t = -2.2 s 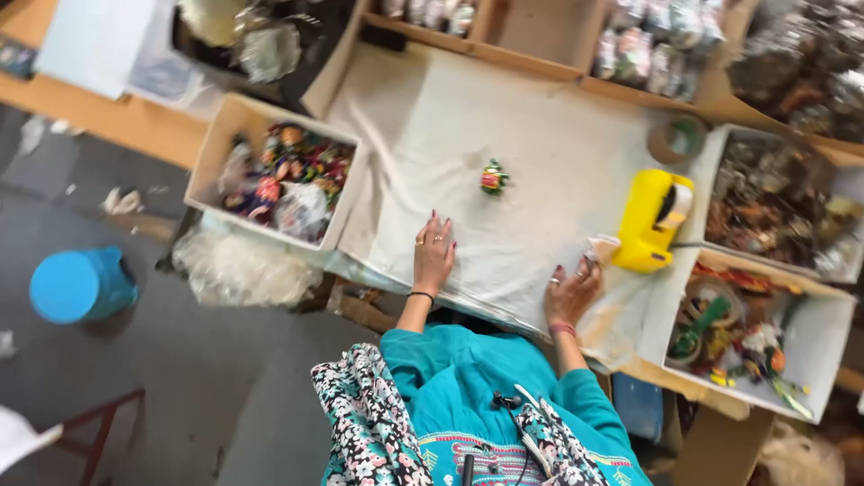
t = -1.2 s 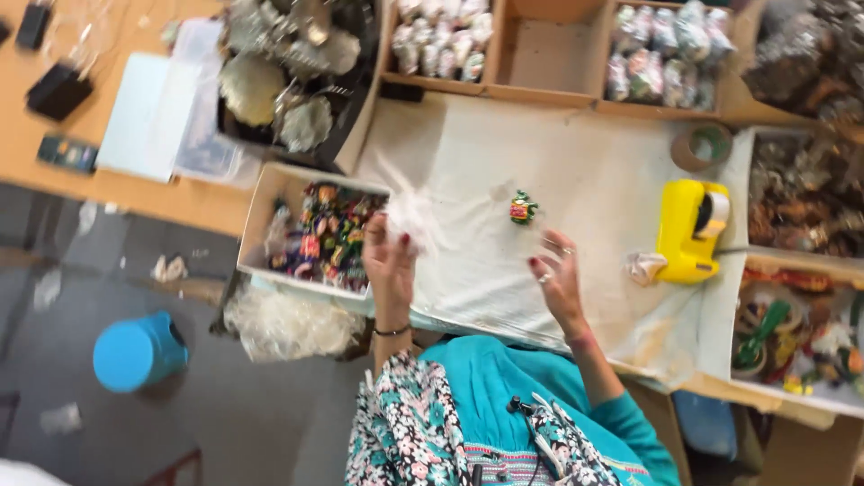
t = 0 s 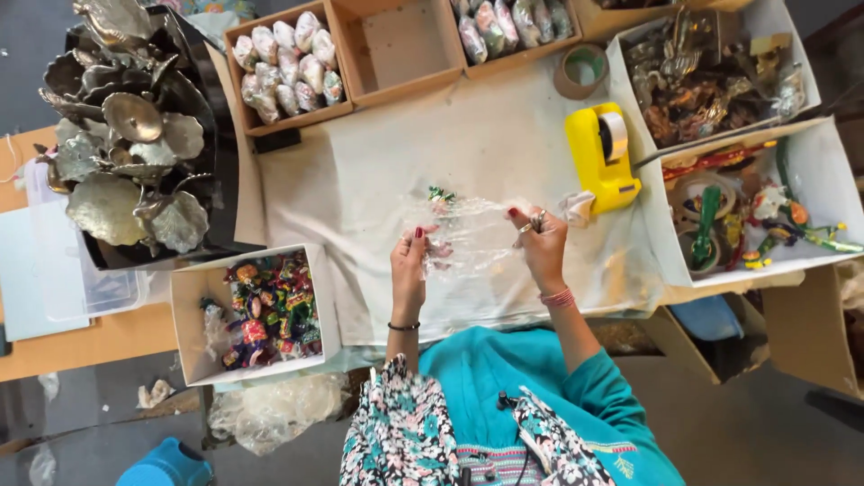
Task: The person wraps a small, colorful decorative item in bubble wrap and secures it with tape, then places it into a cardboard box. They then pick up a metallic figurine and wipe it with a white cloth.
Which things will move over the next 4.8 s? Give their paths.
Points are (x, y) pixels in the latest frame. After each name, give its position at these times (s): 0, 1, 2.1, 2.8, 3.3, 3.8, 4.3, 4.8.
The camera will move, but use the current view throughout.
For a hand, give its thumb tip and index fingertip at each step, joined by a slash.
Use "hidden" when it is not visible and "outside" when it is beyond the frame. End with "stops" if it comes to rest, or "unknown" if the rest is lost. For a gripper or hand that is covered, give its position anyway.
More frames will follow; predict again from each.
clear bubble wrap piece: (466, 235) (443, 241) (460, 248) (454, 253) (460, 255) (466, 258) (453, 266) (454, 273)
left hand: (419, 233)/(434, 229) (405, 238)/(408, 238) (463, 257)/(456, 257) (458, 257)/(456, 247) (458, 268)/(464, 261) (451, 260)/(460, 258) (449, 261)/(459, 255) (452, 252)/(459, 254)
right hand: (513, 211)/(512, 226) (471, 212)/(470, 218) (481, 226)/(477, 223) (466, 241)/(468, 235) (496, 221)/(477, 225) (486, 236)/(482, 238) (476, 258)/(471, 239) (474, 275)/(470, 270)

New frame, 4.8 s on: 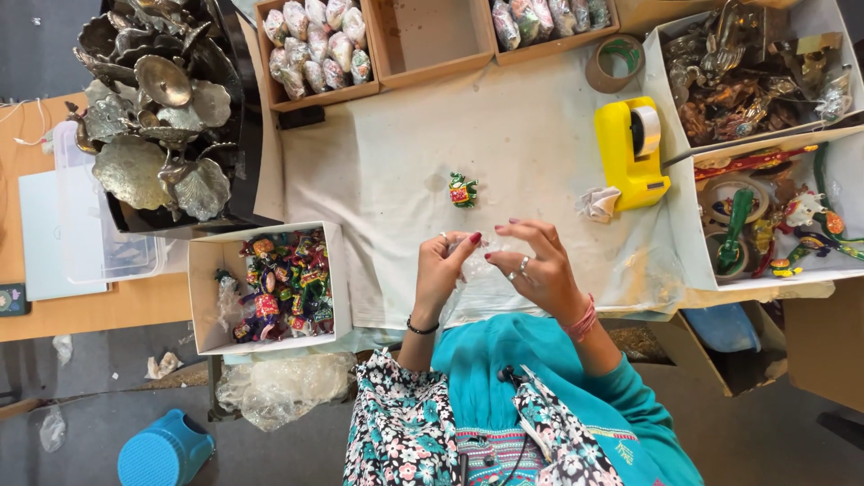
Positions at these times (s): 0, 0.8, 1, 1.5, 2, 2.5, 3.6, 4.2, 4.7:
clear bubble wrap piece: (474, 259) (519, 265) (514, 271) (468, 247) (489, 254) (499, 259) (487, 248) (479, 240) (464, 232)
left hand: (472, 237)/(479, 240) (511, 252)/(515, 268) (509, 252)/(514, 265) (464, 243)/(468, 244) (496, 261)/(492, 243) (491, 261)/(494, 257) (486, 277)/(497, 269) (486, 259)/(475, 223) (512, 273)/(490, 222)
right hand: (495, 260)/(492, 254) (582, 256)/(587, 252) (613, 244)/(613, 244) (651, 274)/(659, 265) (621, 245)/(632, 232) (524, 254)/(518, 248) (517, 226)/(503, 213) (503, 259)/(489, 217) (458, 201)/(451, 171)

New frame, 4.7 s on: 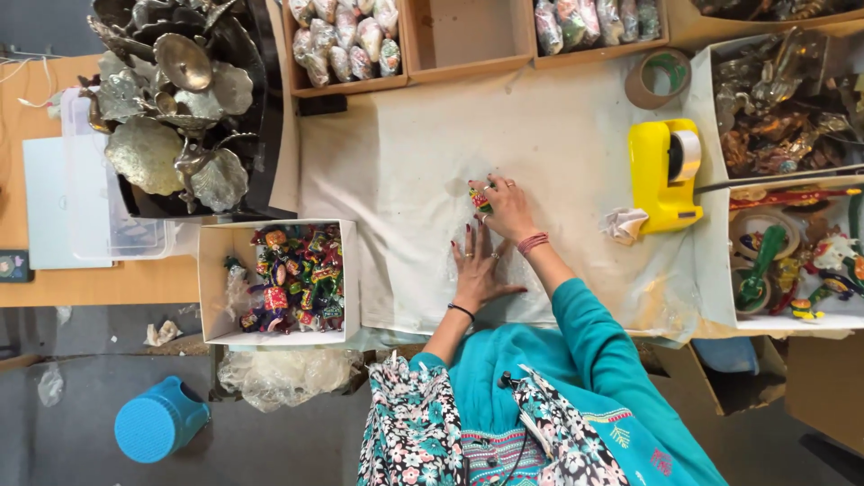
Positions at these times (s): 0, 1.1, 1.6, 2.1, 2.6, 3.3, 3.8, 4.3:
small colorful elephant figurine: (481, 201) (505, 214) (507, 230) (515, 231) (515, 232) (513, 230) (517, 232) (536, 224)
clear bubble wrap piece: (479, 243) (506, 220) (497, 218) (492, 222) (483, 225) (483, 234) (499, 246) (503, 249)
left hand: (526, 290)/(507, 236) (511, 243)/(471, 208) (497, 242)/(468, 211) (494, 245)/(449, 212) (473, 247)/(446, 234) (482, 263)/(458, 248) (492, 262)/(452, 247) (478, 252)/(469, 252)
right hand: (476, 212)/(472, 181) (500, 214)/(507, 200) (494, 237)/(512, 212) (501, 231)/(526, 219) (502, 231)/(524, 222) (502, 229)/(519, 216) (509, 242)/(519, 215) (526, 228)/(540, 207)

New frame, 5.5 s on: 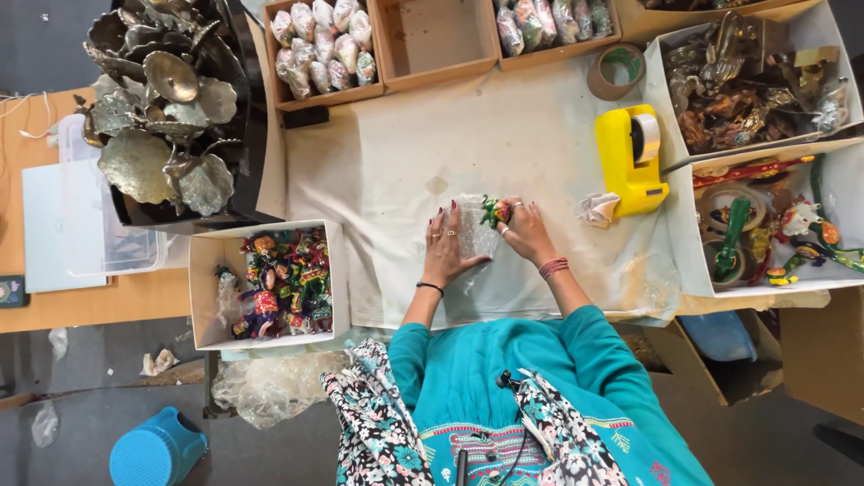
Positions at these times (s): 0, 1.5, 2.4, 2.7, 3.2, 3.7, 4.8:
small colorful elephant figurine: (495, 212) (479, 221) (487, 233) (487, 231) (482, 236) (488, 232) (477, 233)
clear bubble wrap piece: (477, 232) (481, 233) (493, 223) (495, 221) (485, 224) (492, 221) (480, 223)
left hand: (491, 263)/(455, 208) (477, 290)/(446, 247) (483, 258)/(478, 253) (479, 248)/(474, 246) (478, 261)/(471, 247) (481, 227)/(472, 220) (458, 217)/(454, 214)
right hand: (496, 226)/(502, 202) (481, 234)/(488, 210) (497, 249)/(494, 222) (475, 276)/(490, 246) (510, 256)/(507, 249) (508, 223)/(509, 225) (481, 247)/(482, 221)

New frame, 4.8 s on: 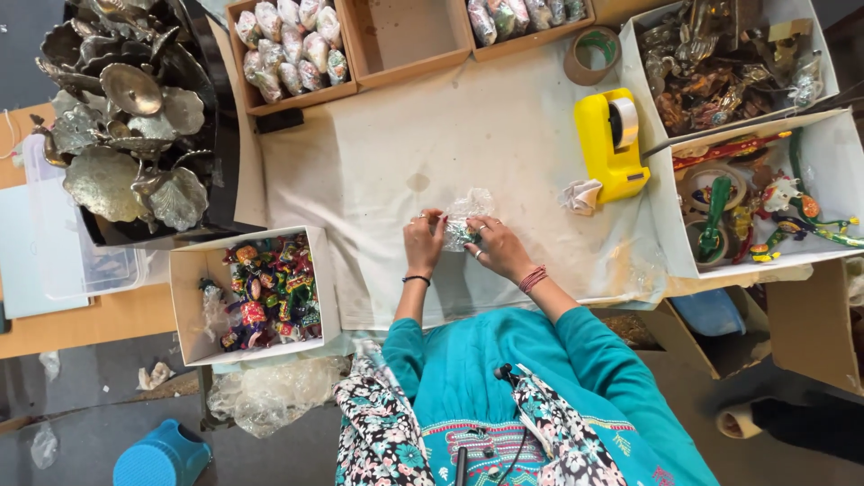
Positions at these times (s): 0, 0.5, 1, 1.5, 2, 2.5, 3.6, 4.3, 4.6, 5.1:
small colorful elephant figurine: (463, 232) (470, 235) (472, 235) (466, 238) (467, 246) (464, 242) (451, 231) (481, 241) (498, 252) (502, 255)
clear bubble wrap piece: (466, 221) (460, 220) (472, 223) (460, 226) (459, 240) (458, 233) (443, 223) (479, 232) (498, 238) (504, 241)
left hand: (443, 215)/(440, 213) (469, 246)/(470, 223) (473, 259)/(469, 229) (469, 256)/(470, 230) (470, 257)/(466, 241) (462, 250)/(447, 240) (459, 228)/(476, 215) (489, 249)/(487, 233) (492, 251)/(499, 239) (500, 254)/(505, 238)
right hand: (468, 246)/(468, 220) (474, 246)/(469, 218) (492, 209)/(505, 188) (473, 211)/(478, 203) (480, 251)/(472, 242) (483, 263)/(473, 248) (469, 255)/(459, 246) (497, 234)/(495, 216) (509, 239)/(506, 234) (522, 239)/(524, 233)

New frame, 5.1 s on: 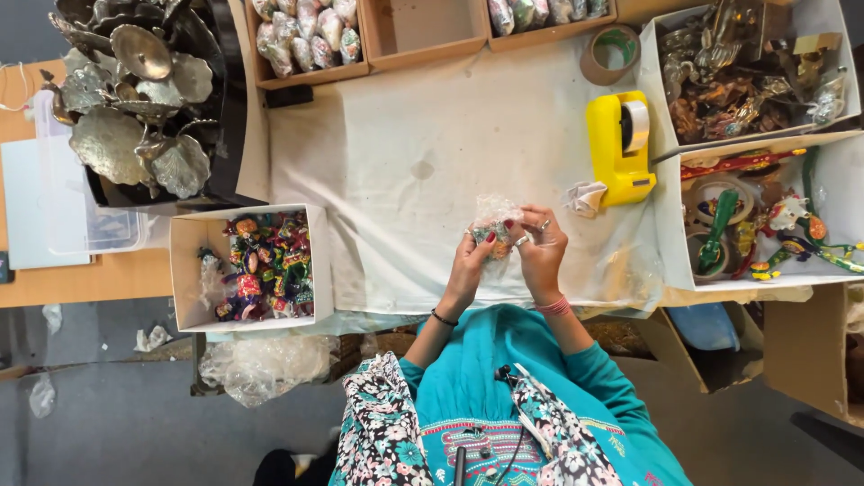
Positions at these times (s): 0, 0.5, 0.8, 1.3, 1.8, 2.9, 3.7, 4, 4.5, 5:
small colorful elephant figurine: (491, 240) (483, 237) (477, 241) (493, 253) (480, 261) (502, 295) (517, 272) (538, 261) (540, 266) (514, 274)
clear bubble wrap piece: (494, 227) (483, 226) (478, 230) (495, 251) (480, 259) (487, 291) (502, 265) (524, 253) (534, 256) (512, 262)
left hand: (490, 239)/(496, 224) (484, 236)/(490, 225) (479, 233)/(484, 224) (501, 257)/(505, 245) (476, 252)/(481, 239) (433, 251)/(447, 234) (507, 280)/(522, 257) (540, 269)/(549, 266) (532, 279)/(531, 261) (512, 283)/(514, 258)
right hand: (512, 225)/(515, 219) (504, 240)/(496, 222) (502, 245)/(487, 226) (505, 247)/(492, 243) (499, 260)/(489, 247) (503, 313)/(519, 298) (523, 301)/(527, 289) (546, 301)/(555, 277) (552, 280)/(565, 242) (534, 255)/(536, 245)

